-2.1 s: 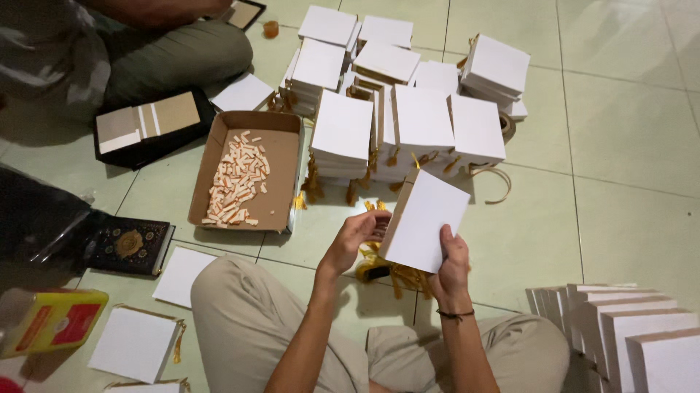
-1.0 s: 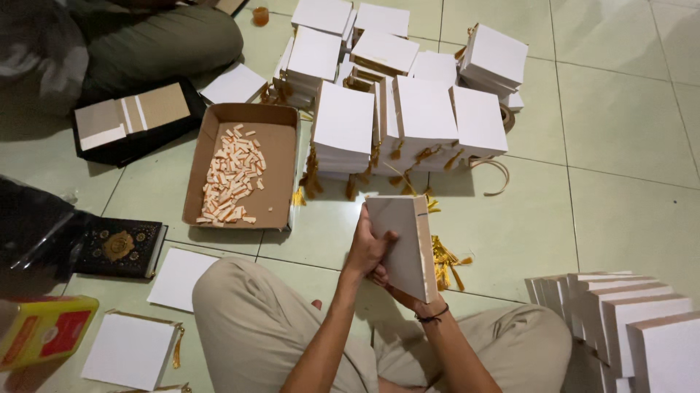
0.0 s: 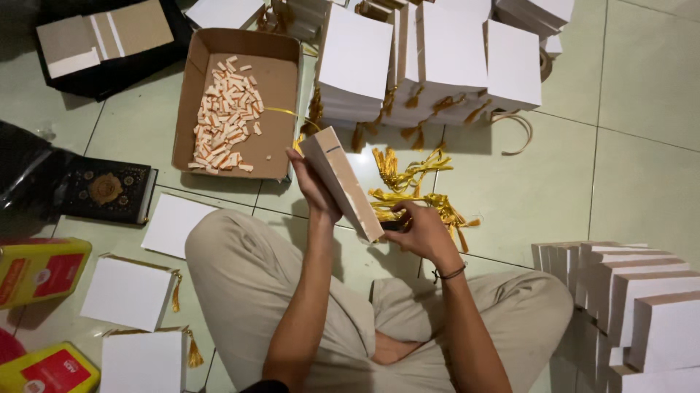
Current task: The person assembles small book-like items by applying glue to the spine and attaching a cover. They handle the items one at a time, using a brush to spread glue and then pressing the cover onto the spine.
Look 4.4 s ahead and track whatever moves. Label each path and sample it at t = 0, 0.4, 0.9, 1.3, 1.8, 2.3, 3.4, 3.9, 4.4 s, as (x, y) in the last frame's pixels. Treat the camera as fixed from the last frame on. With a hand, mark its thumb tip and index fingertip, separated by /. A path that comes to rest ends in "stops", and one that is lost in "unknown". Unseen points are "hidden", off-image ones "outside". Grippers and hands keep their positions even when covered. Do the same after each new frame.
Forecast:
white book block with yellow ribbon: (342, 183) (349, 189) (351, 191) (352, 191) (352, 192) (351, 193) (381, 231) (378, 245) (373, 251)
flat black glue spreader: (395, 224) (393, 225) (392, 226) (399, 222) (403, 216) (413, 214) (439, 237) (398, 264) (403, 275)
left hand: (301, 164)/(327, 141) (307, 161)/(334, 141) (303, 160)/(337, 141) (306, 161)/(341, 144) (308, 157)/(342, 141) (304, 155)/(338, 139) (362, 157)/(371, 199) (359, 162)/(363, 214) (357, 168)/(348, 218)
right hand: (384, 247)/(394, 222) (388, 240)/(386, 229) (390, 243)/(387, 231) (394, 239)/(394, 224) (409, 234)/(416, 219) (425, 234)/(434, 217) (494, 260)/(525, 237) (475, 262)/(505, 246) (483, 282)/(521, 252)

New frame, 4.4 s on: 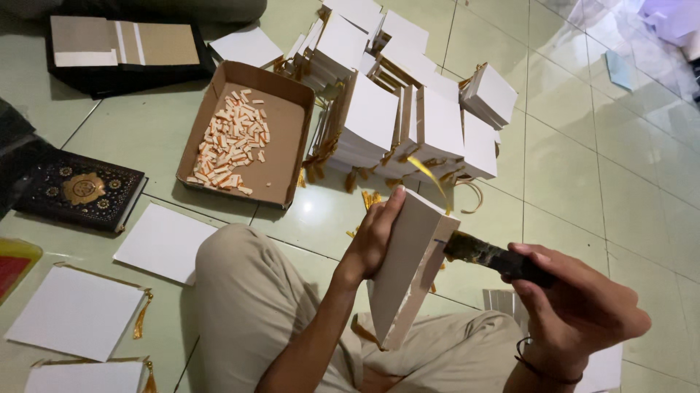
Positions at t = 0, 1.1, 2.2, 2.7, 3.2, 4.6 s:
white book block with yellow ribbon: (411, 265) (410, 264) (407, 263) (407, 268) (408, 269) (395, 251)
flat black glue spreader: (499, 260) (467, 285) (443, 309) (456, 291) (488, 279) (433, 254)
left hand: (405, 196)/(389, 236) (401, 192)/(391, 237) (399, 193)/(396, 236) (401, 196)/(398, 233) (404, 197)/(398, 236) (389, 194)/(397, 224)
right hand: (517, 283)/(539, 263) (478, 298)/(500, 293) (465, 321)/(478, 313) (481, 303)/(491, 304) (505, 294)/(530, 293) (448, 278)/(458, 255)

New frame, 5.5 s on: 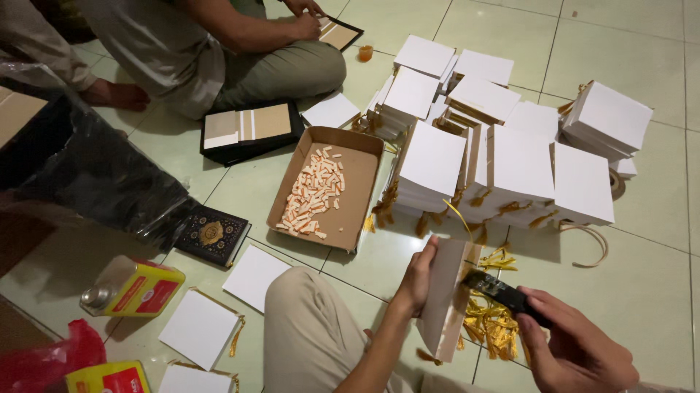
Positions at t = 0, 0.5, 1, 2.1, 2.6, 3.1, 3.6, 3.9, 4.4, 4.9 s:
white book block with yellow ribbon: (448, 297) (449, 295) (446, 296) (444, 298) (443, 302) (445, 304) (446, 309) (448, 314) (451, 313) (454, 315)
flat black glue spreader: (505, 297) (509, 293) (503, 291) (507, 297) (510, 300) (502, 304) (508, 303) (517, 294) (507, 317) (517, 315)
left hand: (435, 242)/(452, 271) (434, 241)/(453, 270) (432, 240)/(448, 268) (431, 240)/(450, 272) (430, 242)/(447, 270) (432, 243)/(451, 272) (439, 247)/(456, 283) (443, 250)/(452, 284) (443, 250)/(452, 283) (447, 252)/(464, 283)
right hand: (523, 318)/(534, 303) (528, 317)/(532, 299) (522, 316)/(525, 299) (529, 319)/(536, 305) (529, 321)/(544, 310) (517, 325)/(530, 314) (522, 322)/(534, 316) (532, 316)/(546, 309) (522, 336)/(529, 329) (531, 336)/(546, 326)

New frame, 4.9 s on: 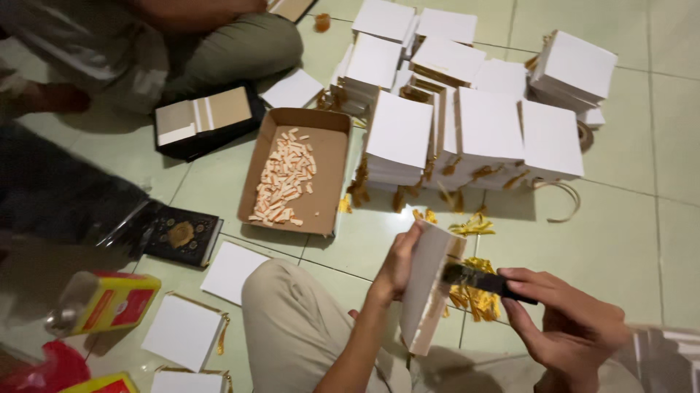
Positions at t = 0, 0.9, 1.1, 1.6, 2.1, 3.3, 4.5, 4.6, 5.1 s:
white book block with yellow ribbon: (431, 286) (427, 279) (418, 271) (418, 271) (421, 277) (443, 302) (443, 296) (442, 295) (435, 282)
flat black glue spreader: (487, 282) (471, 263) (450, 294) (446, 302) (502, 260) hidden hidden hidden hidden
left hand: (419, 225)/(439, 253) (412, 219)/(430, 248) (399, 216)/(424, 244) (400, 215)/(421, 245) (403, 218)/(420, 251) (439, 245)/(448, 260) (442, 240)/(439, 272) (440, 238)/(440, 269) (423, 223)/(433, 256)
right hand: (502, 301)/(515, 290) (489, 284)/(503, 271) (470, 315)/(477, 301) (468, 321)/(473, 309) (521, 282)/(539, 272) (524, 270)/(474, 254) (492, 284)/(503, 290) (486, 285)/(497, 293) (464, 285)/(464, 300)

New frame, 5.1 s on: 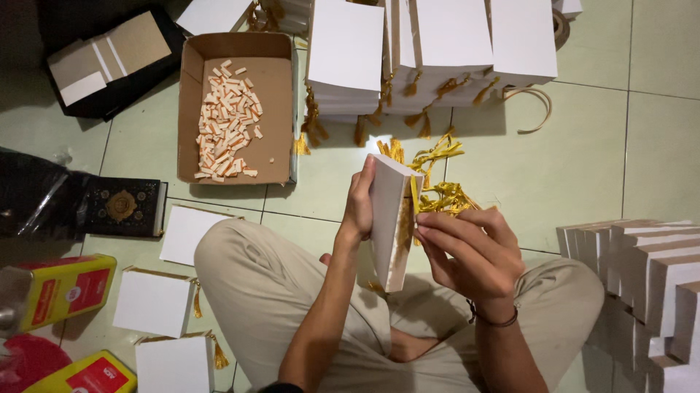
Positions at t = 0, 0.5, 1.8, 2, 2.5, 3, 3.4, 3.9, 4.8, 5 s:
white book block with yellow ribbon: (395, 222) (397, 221) (390, 214) (389, 213) (393, 214) (391, 204) (376, 189) (397, 171) (384, 168) (392, 168)
left hand: (375, 158)/(391, 194) (375, 157)/(393, 192) (358, 159)/(385, 184) (352, 162)/(377, 177) (360, 160)/(389, 179) (349, 157)/(377, 174) (327, 158)/(349, 181) (358, 154)/(358, 151) (414, 193)/(347, 130) (412, 204)/(356, 127)
right hand: (421, 225)/(422, 242) (418, 227)/(414, 236) (421, 256)/(411, 244) (434, 245)/(423, 231) (422, 221)/(422, 185) (416, 221)/(408, 203) (404, 222)/(398, 193) (411, 199)/(419, 188) (428, 195)/(405, 166) (415, 187)/(389, 175)

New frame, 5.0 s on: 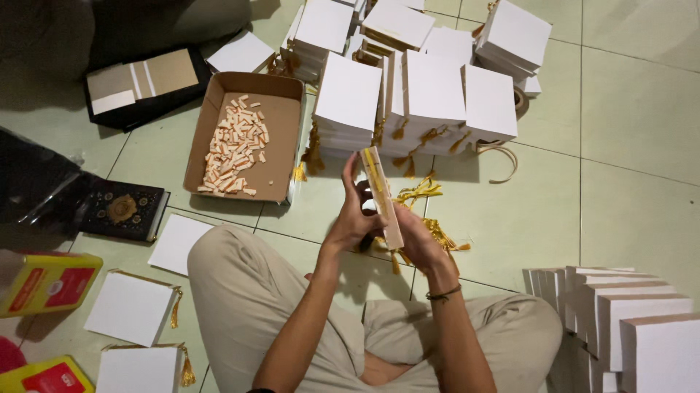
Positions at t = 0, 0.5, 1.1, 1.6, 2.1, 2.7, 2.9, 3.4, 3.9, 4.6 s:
white book block with yellow ribbon: (381, 199) (383, 221) (373, 225) (369, 231) (366, 230) (379, 191) (377, 187) (368, 196) (375, 188) (378, 191)
left hand: (395, 229)/(353, 161) (357, 230)/(386, 171) (371, 204)/(378, 179) (363, 196)/(369, 186) (341, 181)/(367, 179) (387, 201)/(364, 192) (380, 195)/(360, 189) (335, 190)/(357, 187) (312, 194)/(349, 178) (319, 195)/(350, 180)
right hand: (399, 217)/(377, 207) (394, 220)/(378, 217) (372, 228)/(366, 232) (370, 226)/(360, 235) (374, 224)/(363, 231) (397, 207)/(403, 190) (397, 205)/(417, 182) (349, 248)/(348, 232) (383, 225)/(416, 199) (371, 238)/(386, 232)

